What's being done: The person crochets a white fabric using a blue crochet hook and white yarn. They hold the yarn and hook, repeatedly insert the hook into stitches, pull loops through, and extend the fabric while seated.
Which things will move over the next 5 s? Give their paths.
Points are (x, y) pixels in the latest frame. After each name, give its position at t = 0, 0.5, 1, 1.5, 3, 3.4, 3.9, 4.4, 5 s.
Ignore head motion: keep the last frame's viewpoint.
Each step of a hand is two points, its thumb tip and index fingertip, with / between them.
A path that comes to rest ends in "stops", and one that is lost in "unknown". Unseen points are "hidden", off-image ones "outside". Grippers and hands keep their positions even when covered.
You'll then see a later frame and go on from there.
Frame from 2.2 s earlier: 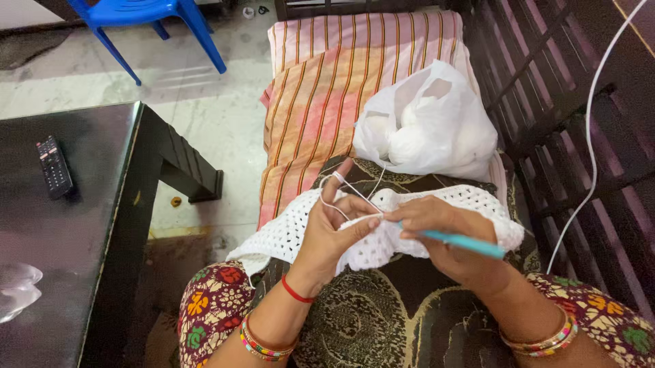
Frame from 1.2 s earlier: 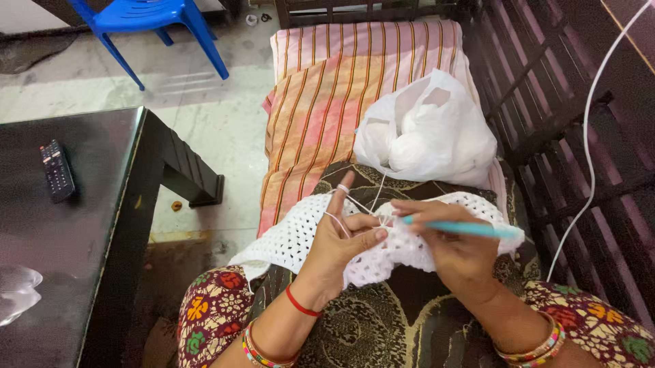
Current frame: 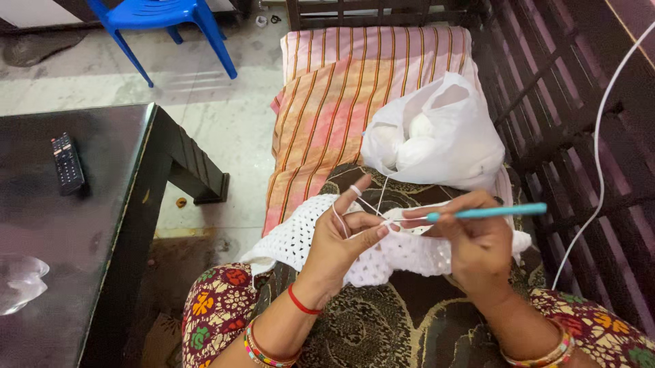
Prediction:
blue crochet hook: (476, 214) (451, 225) (436, 285) (435, 252) (457, 201) (441, 299) (450, 248) (470, 203) (472, 234)
white yarn strand: (368, 205) (373, 204) (368, 205) (369, 201) (367, 204) (367, 208) (368, 226) (365, 213) (368, 214)
left hand: (385, 231)/(366, 180) (386, 245)/(387, 198) (383, 233)/(363, 180) (392, 240)/(371, 185) (388, 238)/(362, 176) (384, 233)/(370, 184) (396, 241)/(391, 224) (383, 230)/(363, 179) (385, 230)/(379, 201)
right hand: (441, 212)/(444, 208) (412, 221)/(417, 221) (402, 247)/(396, 242) (407, 238)/(405, 230) (434, 205)/(431, 207) (400, 257)/(401, 245) (413, 238)/(419, 226) (446, 204)/(444, 204) (427, 226)/(436, 219)

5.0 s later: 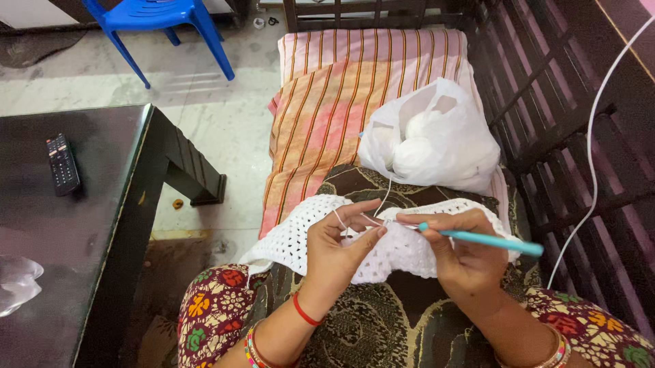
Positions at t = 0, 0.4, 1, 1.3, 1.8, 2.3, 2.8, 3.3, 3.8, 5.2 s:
blue crochet hook: (471, 237) (471, 222) (433, 266) (452, 222) (462, 231) (430, 277) (434, 246) (445, 240) (456, 215) (452, 232)
white yarn strand: (366, 217) (362, 207) (353, 204) (356, 214) (358, 207) (365, 203) (370, 211) (369, 207) (363, 208) (364, 214)
left hand: (383, 233)/(377, 203) (383, 230)/(376, 201) (377, 227)/(344, 179) (376, 225)/(376, 205) (378, 226)/(380, 216) (387, 238)/(356, 183) (393, 243)/(377, 191) (393, 242)/(370, 186) (373, 236)/(358, 172) (396, 249)/(382, 191)
right hand: (426, 230)/(435, 222) (435, 220)/(441, 216) (402, 245)/(410, 242) (426, 218)/(432, 216) (427, 225)/(436, 221) (405, 244)/(398, 238) (404, 243)/(401, 235) (412, 237)/(413, 229) (425, 223)/(428, 224) (409, 224)/(419, 227)

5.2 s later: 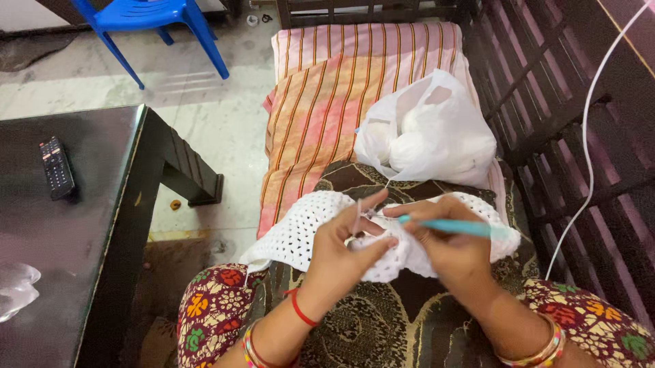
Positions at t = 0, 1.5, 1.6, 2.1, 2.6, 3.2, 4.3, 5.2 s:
blue crochet hook: (448, 225) (443, 209) (445, 201) (446, 204) (447, 198) (452, 205) (464, 217) (451, 224)
white crocheted fabric: (387, 245) (387, 247) (383, 248) (389, 250) (392, 251) (400, 256) (389, 267) (392, 257)
white yarn strand: (360, 210) (360, 207) (357, 206) (305, 180) (250, 202) (307, 203) (370, 211) (361, 214)
left hand: (393, 243)/(378, 186) (376, 243)/(359, 182) (366, 233)/(352, 176) (269, 178)/(251, 136) (165, 188)/(178, 222) (263, 190)/(272, 210) (376, 251)/(360, 189) (388, 250)/(381, 210)
right hand: (406, 218)/(415, 221) (421, 211)/(421, 213) (430, 204)/(425, 209) (432, 217)/(427, 222) (435, 204)/(433, 209) (439, 208)/(436, 214) (433, 228)/(435, 225) (425, 225)/(430, 222)

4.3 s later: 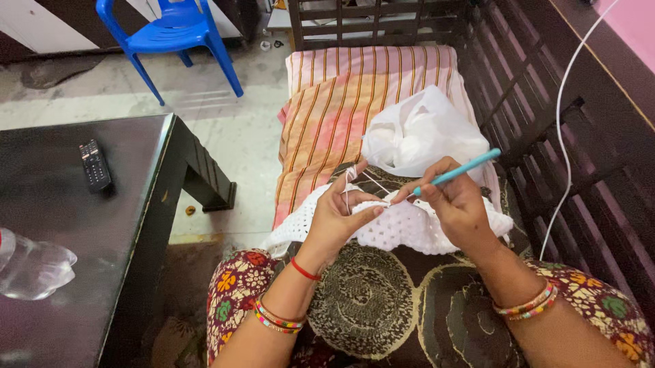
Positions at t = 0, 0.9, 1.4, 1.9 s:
blue crochet hook: (447, 176) (438, 186) (445, 177) (454, 178)
left hand: (378, 212)/(363, 166) (387, 211)/(381, 182) (383, 207)/(376, 176) (380, 202)/(348, 160)
right hand: (423, 186)/(424, 185) (417, 187)/(421, 185) (427, 180)/(426, 182) (436, 180)/(436, 181)

